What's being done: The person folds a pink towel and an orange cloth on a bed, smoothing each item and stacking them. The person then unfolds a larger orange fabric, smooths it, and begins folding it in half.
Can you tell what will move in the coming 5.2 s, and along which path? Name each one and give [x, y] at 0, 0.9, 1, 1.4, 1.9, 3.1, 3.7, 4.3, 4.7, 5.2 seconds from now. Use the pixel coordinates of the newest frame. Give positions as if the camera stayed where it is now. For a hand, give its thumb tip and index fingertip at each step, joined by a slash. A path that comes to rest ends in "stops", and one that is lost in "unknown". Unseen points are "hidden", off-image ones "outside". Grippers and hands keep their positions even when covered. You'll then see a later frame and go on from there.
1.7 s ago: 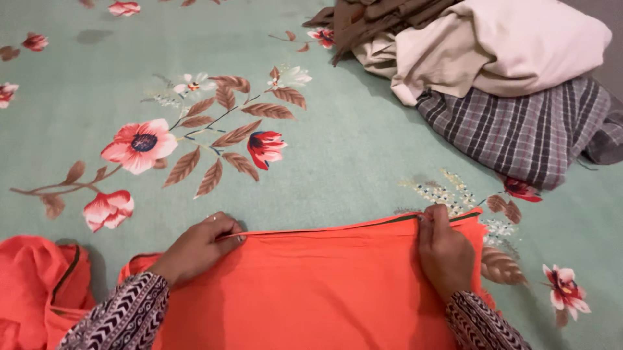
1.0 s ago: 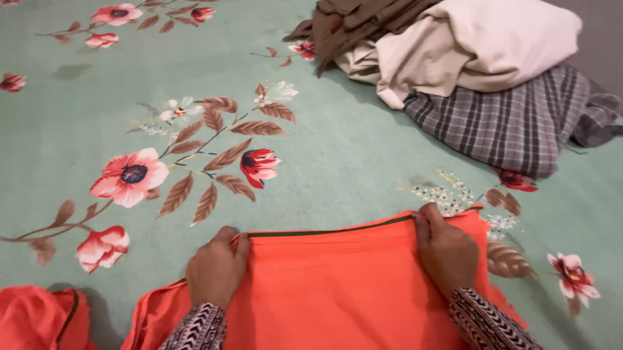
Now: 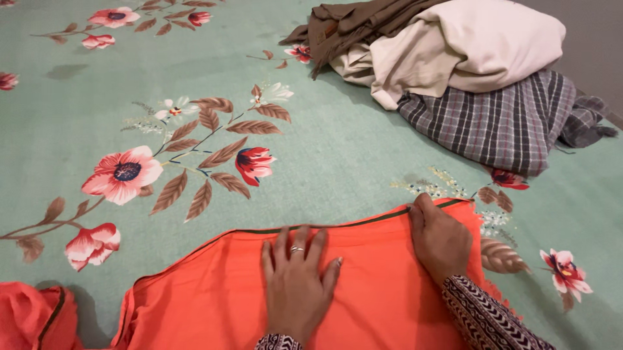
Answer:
large orange cloth with dark trim: [346, 297] [321, 294] [321, 289] [320, 282] [304, 301] [361, 286] [361, 286] [343, 316] [337, 278] [285, 291]
left hand: [337, 260]/[319, 230] [301, 229]/[297, 223] [297, 226]/[293, 223] [298, 209]/[290, 205] [306, 226]/[309, 211] [357, 244]/[316, 203] [356, 243]/[315, 202] [354, 245]/[316, 204] [321, 245]/[295, 204] [173, 262]/[162, 246]
right hand: [411, 207]/[420, 211] [437, 217]/[431, 198] [442, 215]/[440, 202] [449, 201]/[453, 194] [318, 284]/[324, 245] [470, 202]/[485, 196] [472, 198]/[463, 200] [371, 268]/[368, 240] [421, 230]/[428, 198] [380, 243]/[389, 206]

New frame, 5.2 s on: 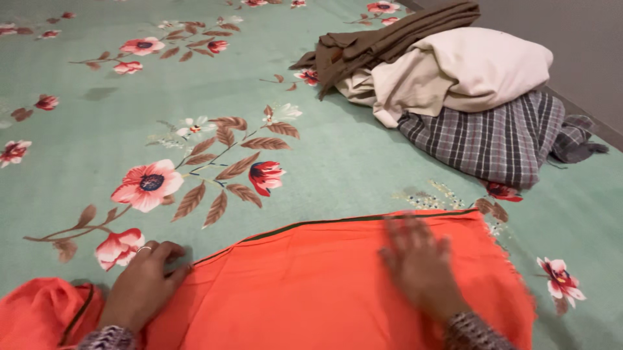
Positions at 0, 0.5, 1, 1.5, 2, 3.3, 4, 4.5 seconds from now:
large orange cloth with dark trim: [292, 297] [277, 293] [289, 297] [281, 305] [274, 301] [284, 306] [273, 314] [274, 321]
left hand: [189, 267]/[179, 252] [140, 242]/[143, 242] [250, 257]/[243, 243] [240, 272]/[213, 236] [180, 253]/[158, 227] [254, 258]/[232, 224] [237, 268]/[220, 234] [255, 285]/[235, 250]
right hand: [383, 252]/[391, 217] [329, 267]/[328, 230] [332, 262]/[331, 227] [339, 260]/[340, 225] [338, 258]/[339, 223] [357, 256]/[358, 220] [369, 281]/[381, 242] [292, 292]/[291, 252]

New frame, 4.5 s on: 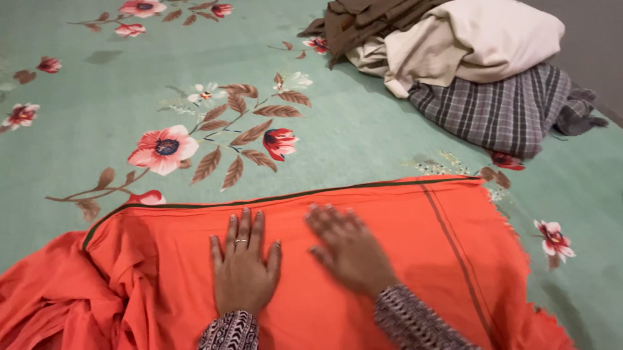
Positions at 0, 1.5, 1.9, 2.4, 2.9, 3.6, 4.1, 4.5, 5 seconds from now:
left hand: [277, 246]/[257, 213] [270, 245]/[251, 213] [269, 244]/[251, 213] [268, 246]/[250, 214] [266, 247]/[248, 216] stops
right hand: [313, 251]/[311, 215] [374, 219]/[377, 188] [433, 216]/[448, 190] [296, 277]/[290, 238] [373, 223]/[379, 191] [336, 270]/[334, 244] [333, 241]/[334, 205] [431, 221]/[441, 191] [328, 252]/[333, 215]

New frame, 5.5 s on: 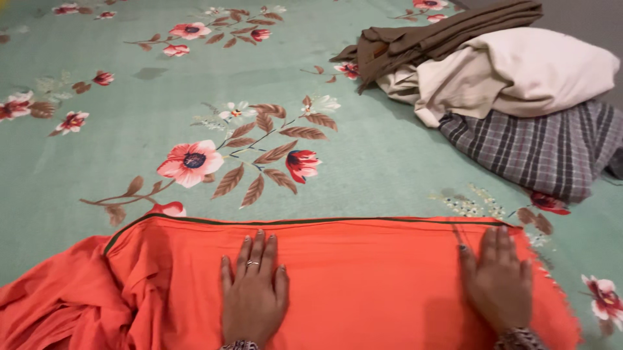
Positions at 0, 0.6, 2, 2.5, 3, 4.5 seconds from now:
large orange cloth with dark trim: [311, 290] [311, 287] [440, 281] [448, 271] [445, 279] [368, 268]
left hand: [281, 270]/[269, 236] [281, 269]/[270, 237] [466, 200]/[468, 193] [475, 197]/[466, 193] [478, 202]/[465, 198] [362, 209]/[346, 213]
right hand: [459, 250]/[491, 227] [366, 267]/[375, 229] [471, 242]/[494, 216] [477, 237]/[510, 214] [472, 235]/[503, 210] [404, 234]/[429, 204]

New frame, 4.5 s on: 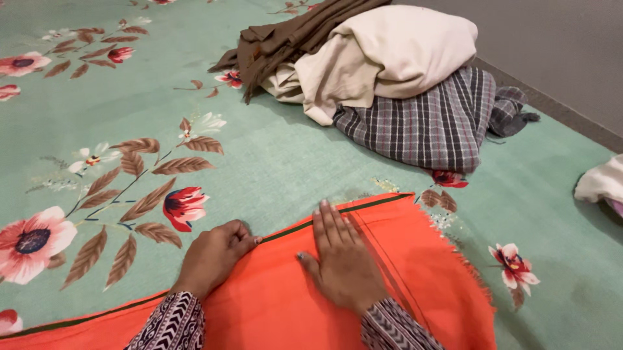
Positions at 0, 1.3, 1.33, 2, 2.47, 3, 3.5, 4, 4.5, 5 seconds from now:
large orange cloth with dark trim: [273, 306] [286, 309] [286, 310] [281, 306] [275, 304] [246, 307] [223, 316] [204, 327] [155, 341] [250, 304]
left hand: [257, 240]/[241, 248] [255, 238]/[242, 245] [255, 238]/[241, 246] [253, 237]/[240, 243] [253, 238]/[240, 246] [252, 239]/[237, 248] [247, 240]/[235, 245] [127, 291]/[112, 301] [118, 279]/[121, 289] [120, 274]/[120, 288]
right hand: [302, 257]/[324, 215] [356, 237]/[382, 200] [356, 235]/[384, 200] [345, 238]/[366, 199] [322, 252]/[349, 207] [253, 317]/[283, 251] [229, 328]/[245, 265] [223, 307]/[238, 252] [174, 343]/[174, 293] outside/[131, 320]

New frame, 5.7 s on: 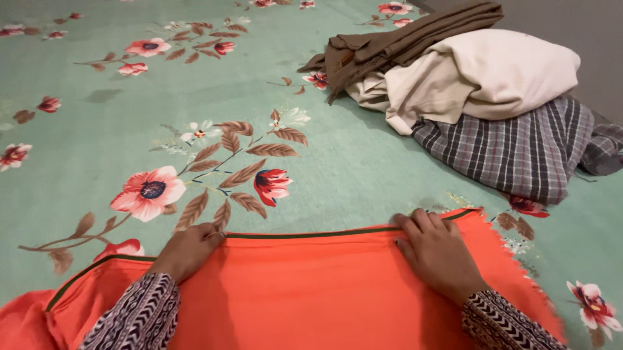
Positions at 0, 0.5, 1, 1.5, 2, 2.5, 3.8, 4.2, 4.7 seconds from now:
large orange cloth with dark trim: [302, 297] [307, 303] [347, 285] [324, 288] [308, 291] [300, 284] [284, 231] [283, 222] [288, 242]
left hand: [223, 235]/[216, 242] [198, 249]/[195, 244] [172, 207]/[163, 194] [245, 269]/[232, 231] [174, 298]/[135, 262] [121, 260]/[114, 260] [84, 204]/[75, 208] [258, 285]/[249, 254] [281, 343]/[293, 324]
right hand: [401, 241]/[400, 217] [535, 227]/[531, 216] unknown

